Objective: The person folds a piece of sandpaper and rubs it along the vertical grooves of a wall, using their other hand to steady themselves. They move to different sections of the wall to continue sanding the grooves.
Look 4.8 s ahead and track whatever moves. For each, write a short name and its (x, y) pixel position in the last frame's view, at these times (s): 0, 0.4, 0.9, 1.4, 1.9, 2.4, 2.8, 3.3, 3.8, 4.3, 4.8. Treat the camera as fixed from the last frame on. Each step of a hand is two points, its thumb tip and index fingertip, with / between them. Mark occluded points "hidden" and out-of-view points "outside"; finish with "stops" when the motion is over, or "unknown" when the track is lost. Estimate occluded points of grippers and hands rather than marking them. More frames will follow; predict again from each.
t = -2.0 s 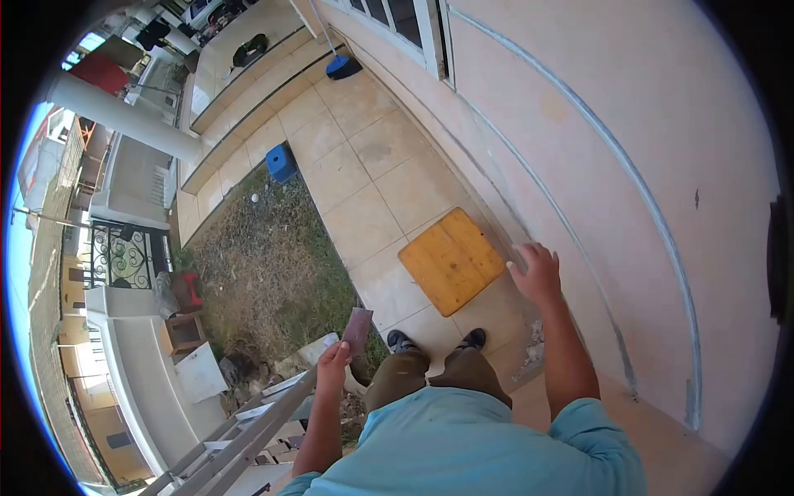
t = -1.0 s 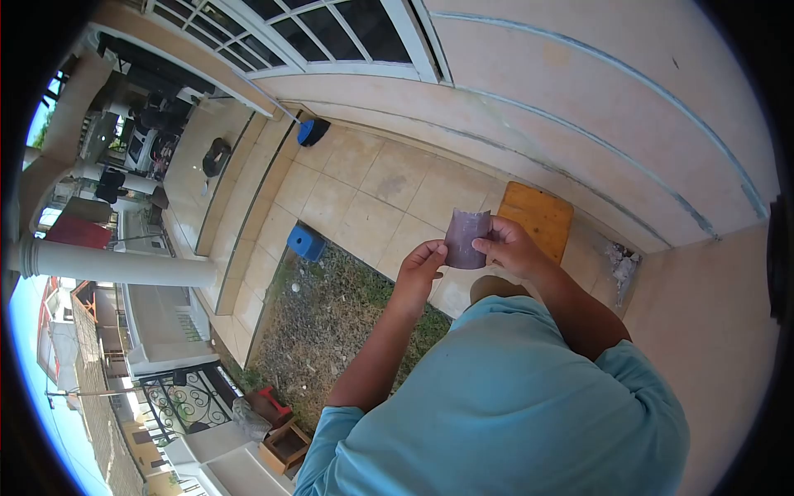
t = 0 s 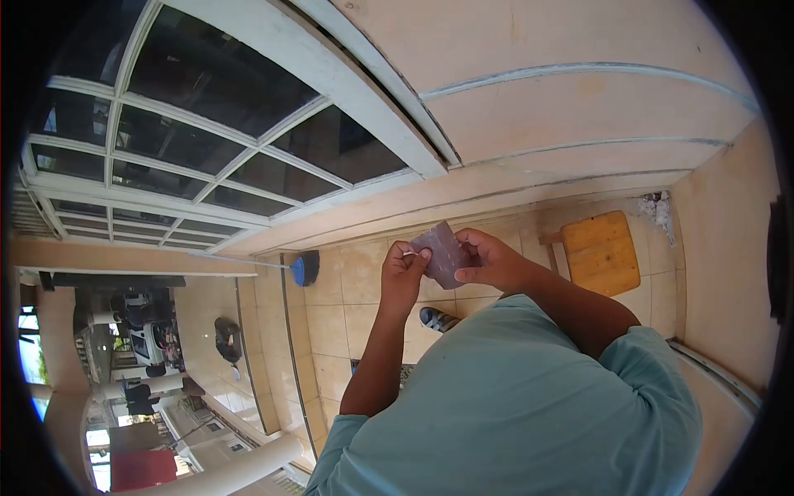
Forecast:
piece of reddish-brown sandpaper: (442, 255) (437, 258) (562, 353) (603, 300) (622, 341) (681, 236) (685, 159) (705, 146) (696, 144) (701, 145) (705, 146)
left hand: (425, 248)/(419, 251) (423, 246)/(427, 236) (454, 248)/(461, 242) (475, 170)/(480, 173) (640, 140)/(650, 132) (724, 104)/(736, 106) (713, 96)/(735, 98) (710, 92)/(730, 91) stops
right hand: (456, 276)/(445, 246) (435, 284)/(443, 255) (544, 367)/(552, 360) (592, 319)/(603, 302) (605, 344)/(611, 344) (678, 244)/(680, 232) (681, 164)/(685, 161) (696, 128)/(697, 139) (686, 123)/(690, 141) unknown

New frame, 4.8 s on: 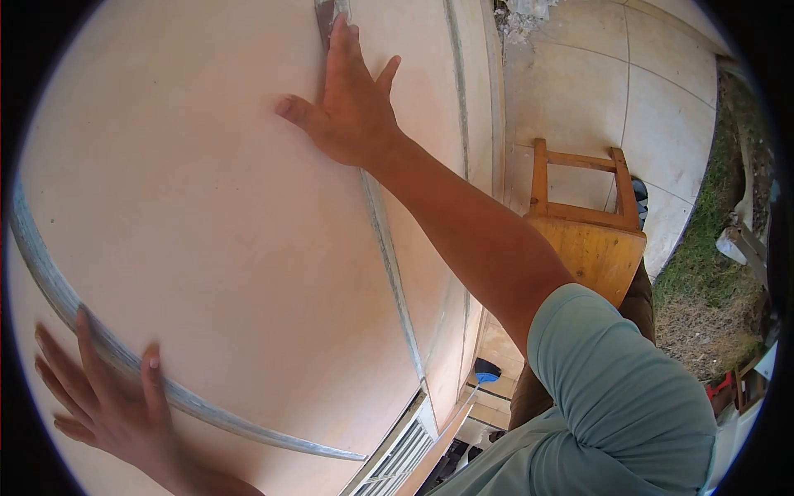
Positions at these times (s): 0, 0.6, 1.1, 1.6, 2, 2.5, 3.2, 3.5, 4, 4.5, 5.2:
piece of reddish-brown sandpaper: (330, 22) (351, 102) (350, 112) (356, 135) (335, 39) (408, 133) (424, 137) (428, 141) (531, 174) (499, 156) (360, 81)
right hand: (262, 121)/(346, 26) (303, 217)/(360, 107) (315, 229)/(360, 118) (322, 245)/(362, 139) (256, 120)/(325, 23) (420, 133)/(420, 114) (430, 141)/(418, 115) (431, 139)/(421, 120) (533, 202)/(530, 197) (516, 148)/(499, 144) (324, 155)/(349, 89)

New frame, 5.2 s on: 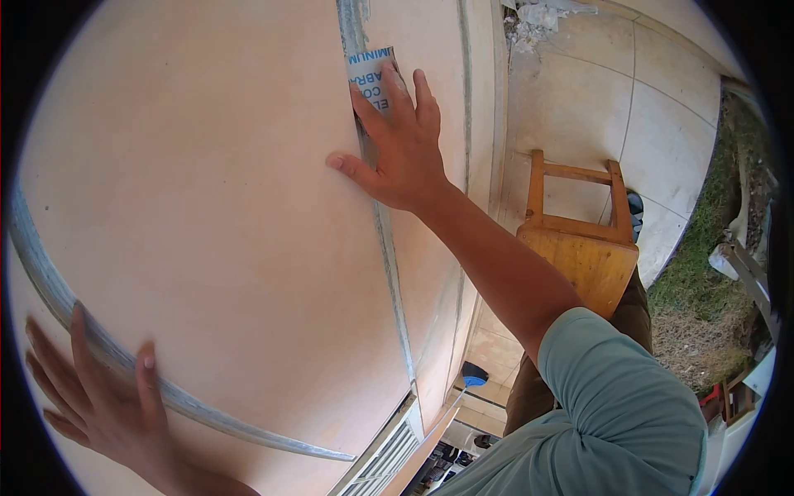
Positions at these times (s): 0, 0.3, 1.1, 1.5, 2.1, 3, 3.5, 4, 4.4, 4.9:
piece of reddish-brown sandpaper: (373, 83) (371, 64) (362, 18) (355, 44) (365, 76) (376, 149) (366, 93) (367, 85) (363, 93) (365, 87)
left hand: (148, 346)/(72, 304) (148, 346)/(73, 302) (149, 349)/(74, 306) (135, 348)/(71, 313) (133, 347)/(72, 308) (141, 344)/(69, 304) (146, 345)/(72, 303) (149, 344)/(72, 302) (136, 352)/(67, 321) (182, 224)/(86, 134)
right hand: (333, 156)/(362, 90) (327, 136)/(357, 59) (365, 78)/(346, 31) (361, 66)/(351, 21) (314, 166)/(355, 73) (336, 245)/(367, 144) (332, 216)/(367, 120) (323, 166)/(360, 87) (326, 167)/(363, 90) (353, 177)/(369, 96)

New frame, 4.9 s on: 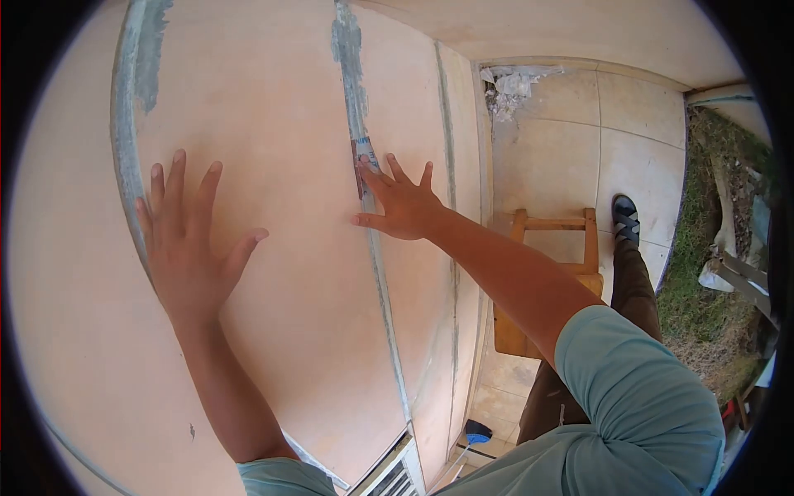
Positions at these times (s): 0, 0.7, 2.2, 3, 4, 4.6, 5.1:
piece of reddish-brown sandpaper: (365, 165) (368, 180) (363, 154) (365, 172) (358, 121) (360, 132) (356, 100)
right hand: (356, 225)/(368, 171) (347, 254)/(365, 186) (330, 214)/(362, 150) (345, 248)/(366, 184) (319, 164)/(348, 114) (326, 207)/(360, 138) (352, 124)/(355, 125)

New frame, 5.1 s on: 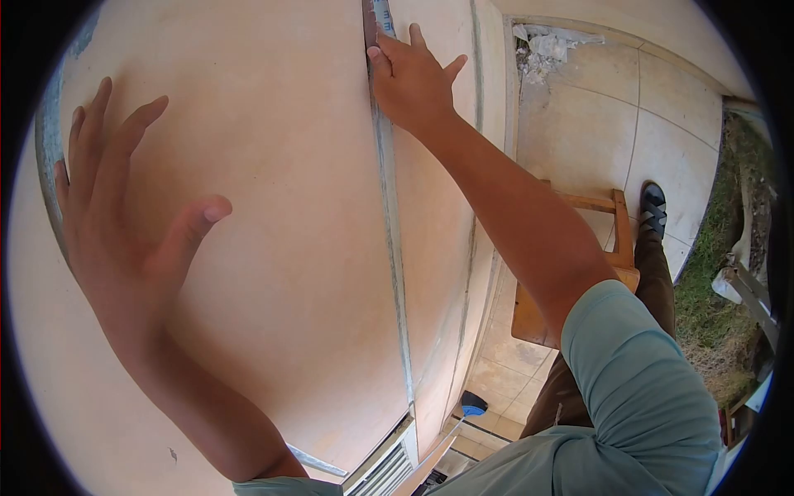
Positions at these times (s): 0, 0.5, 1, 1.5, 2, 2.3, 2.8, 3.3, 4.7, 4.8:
piece of reddish-brown sandpaper: (378, 25) (578, 218) (577, 224) (577, 227) (578, 227) (576, 227) (576, 226) (575, 226) (582, 218) (581, 216)
right hand: (371, 54)/(373, 58) (594, 238)/(593, 228) (587, 242)/(588, 237) (588, 243)/(590, 240) (588, 245)/(590, 242) (587, 245)/(589, 243) (588, 246)/(590, 245) (587, 242)/(590, 240) stops

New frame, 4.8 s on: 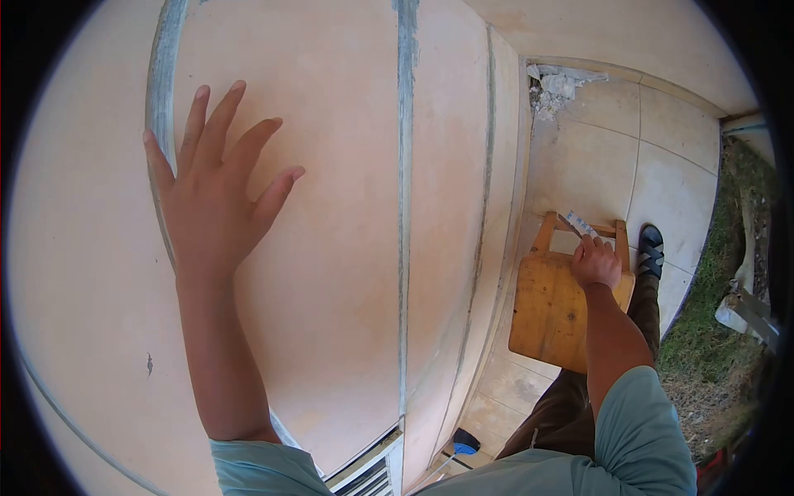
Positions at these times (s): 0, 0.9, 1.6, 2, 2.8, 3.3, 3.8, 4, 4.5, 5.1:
piece of reddish-brown sandpaper: (577, 226) (577, 228) (465, 142) (412, 96) (408, 70) (407, 70) (405, 56) (406, 65) (410, 166) (408, 188)
left hand: (284, 167)/(268, 123) (280, 138)/(276, 89) (283, 141)/(281, 88) (288, 144)/(282, 92) (288, 144)/(284, 95) (294, 145)/(285, 92) (296, 149)/(281, 95) (295, 149)/(279, 97) (292, 151)/(277, 97) (293, 143)/(284, 88)
right hand: (586, 247)/(589, 247) (584, 249)/(585, 241) (483, 166)/(481, 150) (398, 137)/(405, 104) (363, 117)/(405, 63) (364, 107)/(401, 64) (363, 98)/(407, 48) (361, 114)/(401, 59) (374, 238)/(406, 165) (371, 258)/(406, 182)

